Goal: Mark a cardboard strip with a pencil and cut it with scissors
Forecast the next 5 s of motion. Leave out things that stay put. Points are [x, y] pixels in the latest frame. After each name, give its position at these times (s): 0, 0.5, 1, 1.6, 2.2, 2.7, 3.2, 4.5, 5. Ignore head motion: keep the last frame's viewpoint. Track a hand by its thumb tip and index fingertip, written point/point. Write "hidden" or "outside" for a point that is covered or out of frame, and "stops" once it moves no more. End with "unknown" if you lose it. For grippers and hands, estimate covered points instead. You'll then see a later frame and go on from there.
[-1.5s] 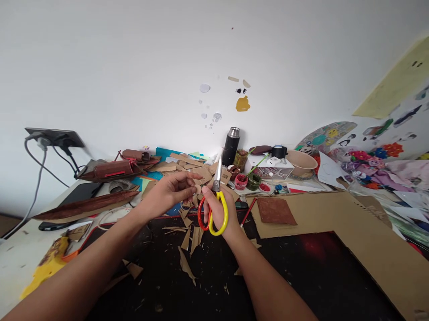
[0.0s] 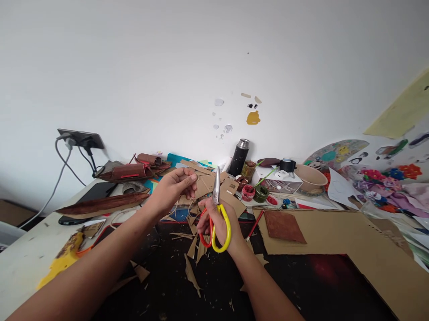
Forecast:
red and yellow handled scissors: [217, 206] [209, 211] [207, 214] stops
left hand: [201, 175]/[195, 179] [200, 176]/[193, 178] [202, 181]/[195, 184] [202, 184]/[195, 186] stops
right hand: [208, 196]/[199, 206] [198, 204]/[191, 212] [194, 208]/[193, 215] [191, 211]/[194, 217] [191, 211]/[195, 220] [190, 211]/[196, 220] [190, 211]/[196, 222] [197, 209]/[198, 222] [198, 210]/[199, 222]

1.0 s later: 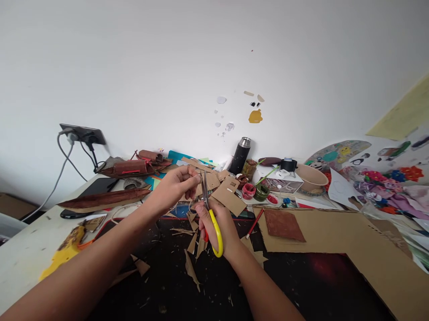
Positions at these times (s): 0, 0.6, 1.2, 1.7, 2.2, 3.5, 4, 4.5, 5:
right hand: [195, 204]/[194, 212] [192, 207]/[194, 213] [193, 207]/[196, 216] [191, 208]/[196, 216] [191, 207]/[197, 218] [198, 206]/[199, 219] [199, 207]/[200, 219] [196, 204]/[199, 218] [192, 207]/[194, 212]

